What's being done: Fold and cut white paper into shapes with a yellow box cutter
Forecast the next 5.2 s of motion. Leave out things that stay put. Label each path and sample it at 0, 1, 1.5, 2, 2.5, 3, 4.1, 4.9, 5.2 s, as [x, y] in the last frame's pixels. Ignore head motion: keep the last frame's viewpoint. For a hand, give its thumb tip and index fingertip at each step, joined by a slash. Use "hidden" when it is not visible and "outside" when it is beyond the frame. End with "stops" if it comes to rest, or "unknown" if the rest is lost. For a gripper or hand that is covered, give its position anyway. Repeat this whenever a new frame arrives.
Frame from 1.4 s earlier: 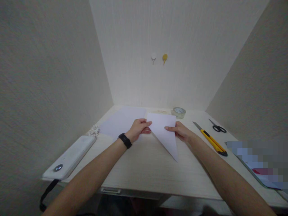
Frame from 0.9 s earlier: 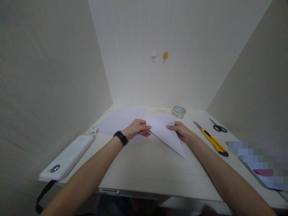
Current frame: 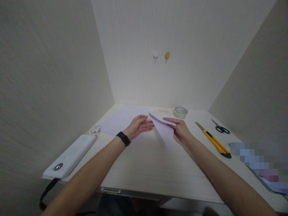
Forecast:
folded white paper: [165, 127] [155, 116] [169, 96] [168, 100] [169, 102] [170, 101] [166, 107] [163, 114] [163, 114]
left hand: [148, 117]/[148, 117] [153, 116]/[154, 117] [170, 98]/[169, 98] [169, 100]/[171, 101] [169, 101]/[172, 102] [167, 100]/[172, 101] [170, 103]/[167, 106] [172, 107]/[171, 104] [173, 107]/[171, 104]
right hand: [166, 124]/[163, 119] [159, 115]/[156, 113] [173, 96]/[170, 94] [175, 96]/[172, 95] [178, 97]/[174, 96] [181, 97]/[177, 93] [176, 98]/[174, 102] [175, 95]/[173, 100] [177, 90]/[175, 96]

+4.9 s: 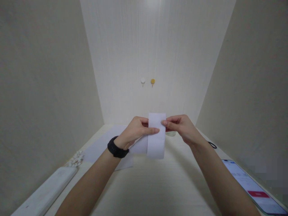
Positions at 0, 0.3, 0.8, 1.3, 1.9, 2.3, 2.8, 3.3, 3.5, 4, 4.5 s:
folded white paper: [153, 139] [153, 139] [151, 135] [151, 134] [149, 130] [147, 130] [145, 129] [145, 130] [145, 130] [149, 132] [162, 157]
left hand: [161, 132]/[160, 128] [161, 132]/[160, 128] [158, 123]/[156, 126] [157, 122]/[153, 124] [154, 119]/[149, 122] [151, 117]/[148, 119] [149, 117]/[144, 120] [148, 117]/[142, 119] [148, 118]/[143, 119] [154, 121]/[150, 122] [157, 133]/[155, 135]
right hand: [162, 121]/[161, 125] [163, 116]/[162, 120] [158, 121]/[158, 126] [157, 123]/[157, 128] [155, 124]/[155, 129] [154, 126]/[156, 132] [152, 130]/[156, 137] [152, 132]/[156, 137] [154, 136]/[156, 137] [159, 124]/[156, 125] [155, 139]/[158, 142]

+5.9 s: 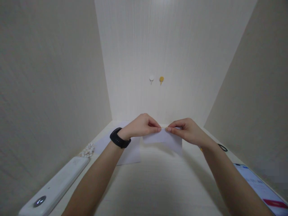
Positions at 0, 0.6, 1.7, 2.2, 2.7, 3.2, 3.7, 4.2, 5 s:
folded white paper: [166, 138] [182, 141] [159, 147] [171, 144] [170, 153] [174, 157] [172, 159] [172, 171] [162, 150]
left hand: [161, 131]/[161, 132] [154, 131]/[154, 132] [154, 136]/[152, 138] [165, 137]/[162, 139] [161, 157]/[157, 158] [163, 161]/[160, 165] [165, 173]/[159, 173] [163, 166]/[168, 160] [162, 151]/[158, 141]
right hand: [167, 129]/[167, 133] [182, 128]/[184, 132] [176, 138]/[176, 141] [178, 136]/[178, 140] [172, 142]/[175, 145] [175, 145]/[176, 147] [172, 146]/[173, 149] [167, 150]/[166, 153] [200, 153]/[203, 148]

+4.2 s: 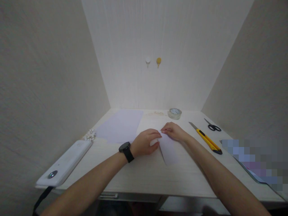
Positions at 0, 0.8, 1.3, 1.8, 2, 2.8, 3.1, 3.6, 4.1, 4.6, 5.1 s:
folded white paper: [166, 147] [158, 131] [159, 129] [158, 130] [158, 131] [156, 132] [158, 132] [159, 135] [164, 146] stops
yellow box cutter: [207, 140] [206, 139] [201, 136] [179, 129] [176, 131] [176, 134] [176, 134] [175, 137] [187, 159] [189, 169] [187, 163]
left hand: [159, 143]/[163, 138] [158, 132]/[154, 124] [159, 133]/[157, 124] [155, 126]/[153, 127] [156, 127]/[153, 128] [152, 127]/[149, 131] [156, 130]/[157, 129] [160, 137]/[162, 132] [164, 149]/[165, 141] [166, 148]/[165, 139] [167, 144]/[165, 136]
right hand: [163, 131]/[161, 134] [192, 133]/[196, 129] [198, 136]/[196, 131] [178, 131]/[172, 127] [175, 132]/[168, 129] [178, 136]/[169, 132] [178, 136]/[169, 133] [174, 138]/[167, 133] [177, 147]/[172, 143] [175, 149]/[172, 145] [175, 146]/[172, 143]

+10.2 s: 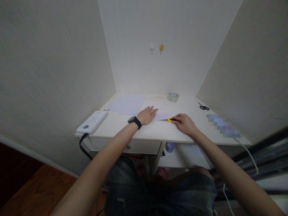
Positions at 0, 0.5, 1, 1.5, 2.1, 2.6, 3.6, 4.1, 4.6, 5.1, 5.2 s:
folded white paper: [160, 116] [160, 116] [160, 116] [160, 116] [160, 116] [160, 116] [158, 114] [160, 113] [156, 116] stops
yellow box cutter: [176, 121] [173, 120] [171, 121] [172, 121] [170, 121] [170, 123] [188, 115] [191, 116] stops
left hand: [156, 113]/[158, 109] [157, 116]/[158, 112] [157, 117]/[158, 112] [154, 114]/[156, 110] [155, 115]/[156, 111] [155, 116]/[156, 111] [158, 117]/[155, 111] [158, 116]/[158, 115] [152, 109]/[153, 106] [146, 100]/[147, 103] [149, 101]/[150, 104]
right hand: [173, 121]/[171, 119] [170, 121]/[169, 119] [168, 121]/[166, 119] [169, 121]/[167, 119] [168, 121]/[165, 119] [168, 123]/[165, 121] [185, 114]/[186, 113] [165, 116]/[166, 108] [164, 119]/[161, 118] [160, 120]/[158, 120] [161, 114]/[159, 114]

